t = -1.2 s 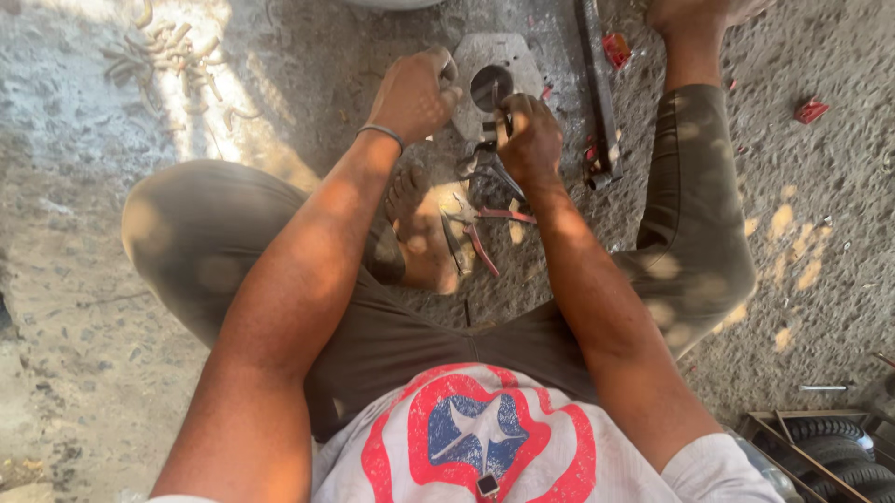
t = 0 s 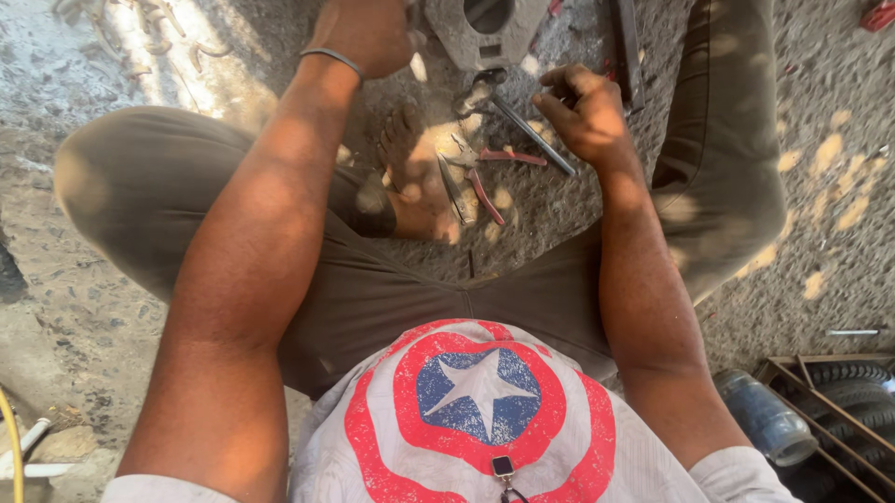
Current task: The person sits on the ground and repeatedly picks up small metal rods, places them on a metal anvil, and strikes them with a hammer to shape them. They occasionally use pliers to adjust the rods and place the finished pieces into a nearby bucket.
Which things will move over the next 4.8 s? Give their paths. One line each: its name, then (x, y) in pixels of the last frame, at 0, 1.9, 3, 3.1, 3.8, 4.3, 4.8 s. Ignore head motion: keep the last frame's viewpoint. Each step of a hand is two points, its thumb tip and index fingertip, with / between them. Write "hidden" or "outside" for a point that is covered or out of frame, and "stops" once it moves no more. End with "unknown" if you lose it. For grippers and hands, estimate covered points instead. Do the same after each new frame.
right hand: (538, 102)/(546, 87) (549, 108)/(556, 110) (545, 121)/(550, 118) (545, 121)/(551, 118) (538, 124)/(546, 116) (531, 121)/(540, 113) (529, 119)/(536, 111)

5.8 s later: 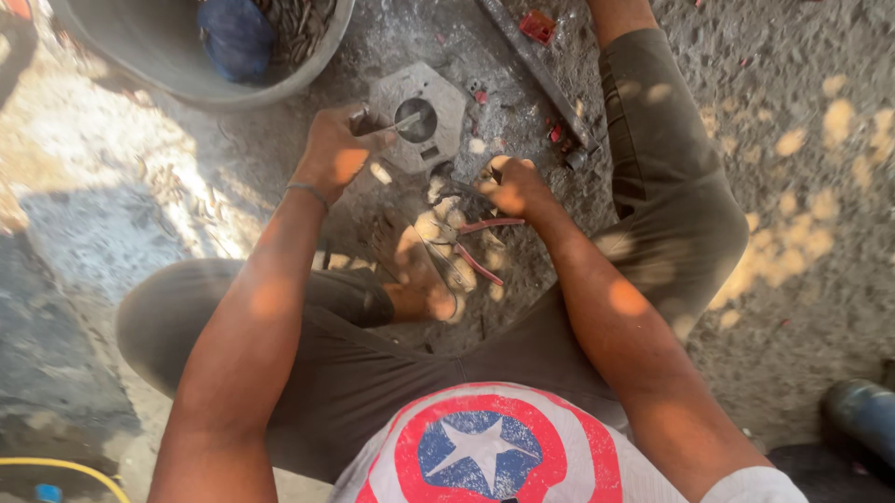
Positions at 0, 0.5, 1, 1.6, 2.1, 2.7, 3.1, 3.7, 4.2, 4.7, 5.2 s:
metal hammer: (482, 187) (478, 187) (434, 141) (428, 138) (425, 140) (434, 130) (447, 123) (429, 132) (437, 159) (463, 199) (468, 203)
small metal rod with copper core: (396, 127) (367, 124) (386, 134) (387, 132) (386, 133) (388, 131) (388, 130) (389, 134) (389, 131) (394, 127) (410, 113)
left hand: (390, 140)/(387, 131) (364, 131)/(361, 123) (373, 132)/(372, 128) (370, 133)/(371, 130) (370, 133)/(370, 129) (371, 138)/(372, 131) (373, 135)/(372, 125) (375, 137)/(373, 136) (372, 140)/(369, 139) (374, 125)/(369, 120) (398, 125)/(399, 116)
right hand: (477, 187)/(490, 180) (487, 201)/(489, 196) (450, 176)/(462, 185) (436, 158)/(442, 173) (438, 153)/(451, 173) (437, 150)/(456, 171) (451, 140)/(467, 166) (438, 155)/(452, 175) (447, 176)/(462, 189) (459, 207)/(470, 202) (454, 212)/(465, 206)

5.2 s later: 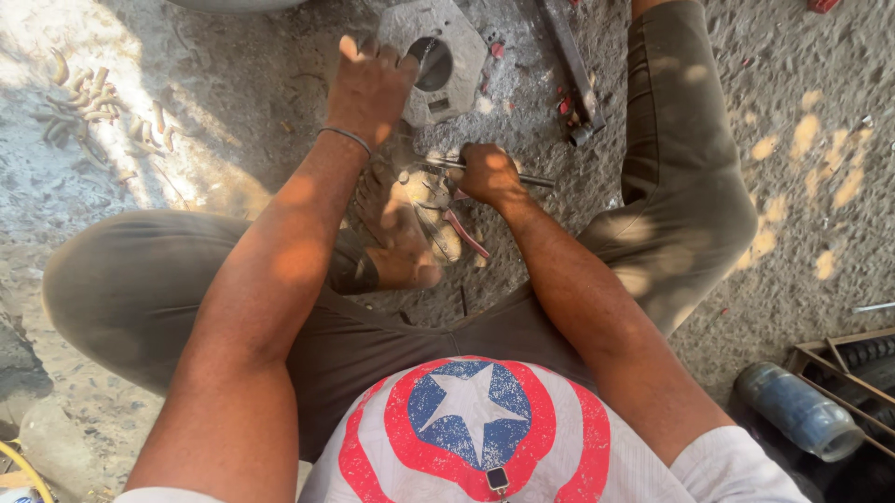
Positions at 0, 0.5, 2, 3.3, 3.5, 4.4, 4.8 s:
metal hammer: (468, 168) (470, 165) (467, 165) (475, 156) (475, 156) (463, 168) (472, 73)
small metal rod with copper core: (422, 56) (428, 62) (418, 64) (450, 75) (450, 74) (383, 58) (391, 57)
left hand: (406, 68)/(409, 57) (409, 73)/(402, 66) (389, 67)/(390, 60) (453, 83)/(441, 73) (460, 86)/(457, 80) (369, 45)/(359, 43) (378, 50)/(370, 28)
right hand: (450, 176)/(461, 170) (448, 176)/(461, 171) (445, 174)/(462, 173) (462, 88)/(471, 87) (450, 102)/(454, 97) (462, 176)/(473, 173) (480, 130)/(485, 139)

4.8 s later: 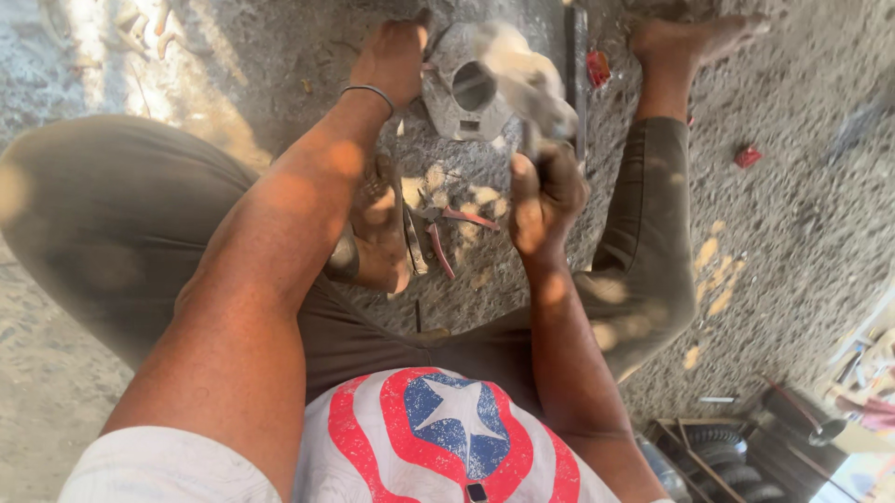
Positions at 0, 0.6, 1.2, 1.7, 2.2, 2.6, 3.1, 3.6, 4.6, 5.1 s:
metal hammer: (530, 119) (532, 124) (503, 104) (484, 107) (480, 112) (477, 111) (499, 101) (473, 107) (465, 114) (459, 112)
small metal rod with copper core: (431, 68) (432, 77) (429, 76) (424, 83) (424, 85) (423, 84) (426, 84) (426, 85) (423, 84) (415, 79)
left hand: (421, 58)/(422, 35) (409, 60)/(417, 37) (406, 57)/(408, 50) (402, 88)/(402, 75) (408, 86)/(403, 76) (416, 96)/(399, 81) (412, 93)/(398, 74) (404, 80)/(404, 69) (409, 88)/(401, 77) (416, 93)/(405, 78)
right hand: (518, 169)/(513, 178) (511, 151)/(499, 171) (490, 136)/(490, 165) (477, 141)/(482, 169) (473, 139)/(472, 158) (469, 134)/(471, 158) (485, 134)/(486, 162) (465, 140)/(470, 165) stops

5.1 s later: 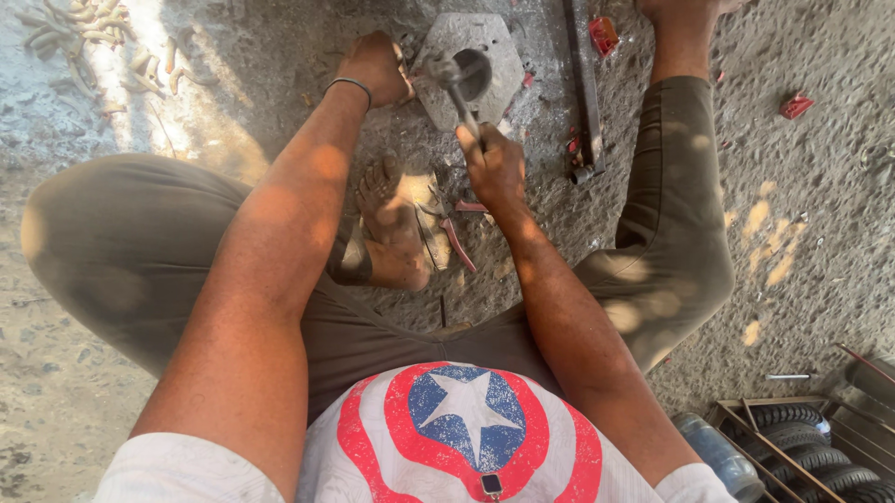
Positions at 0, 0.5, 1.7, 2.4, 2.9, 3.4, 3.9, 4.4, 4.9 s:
metal hammer: (457, 102) (467, 187) (458, 190) (452, 186) (444, 186) (452, 191) (469, 200) (485, 208) (501, 217)
small metal rod with copper core: (413, 75) (449, 59) (444, 87) (451, 88) hidden hidden hidden hidden hidden
left hand: (415, 89)/(403, 76) (441, 66)/(428, 47) (428, 93)/(425, 86) (446, 93)/(426, 85) unknown
right hand: (462, 131)/(472, 152) (442, 190)/(459, 190) (436, 179)/(449, 172) (436, 180)/(450, 172) (436, 175)/(444, 172) (448, 176)/(459, 171) (465, 186)/(476, 179) (470, 192)/(481, 197) (449, 198)/(462, 187)

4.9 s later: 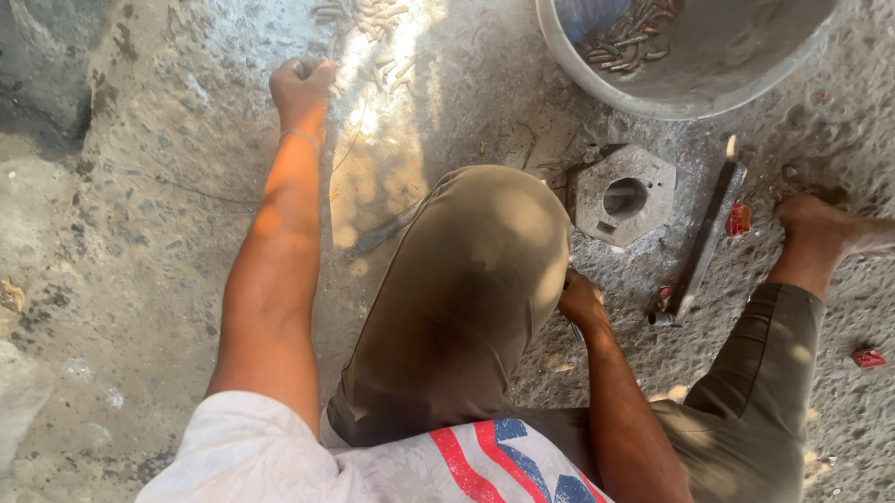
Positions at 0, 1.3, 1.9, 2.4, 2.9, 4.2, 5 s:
metal hammer: (576, 324) (539, 270) (545, 273) (559, 285) hidden (605, 254) (621, 242)
small metal rod: (313, 66) (575, 38) (371, 50) (277, 55) hidden hidden hidden
small curved metal rod: hidden hidden hidden hidden (333, 77) hidden (568, 192)
left hand: (335, 61)/(331, 62) (560, 60)/(578, 69) unknown
right hand: (540, 285)/(553, 280) (532, 276)/(540, 281) (536, 277)/(546, 280) (539, 281)/(557, 274) (543, 286)/(556, 277) (583, 283)/(593, 298) (615, 273)/(611, 291)

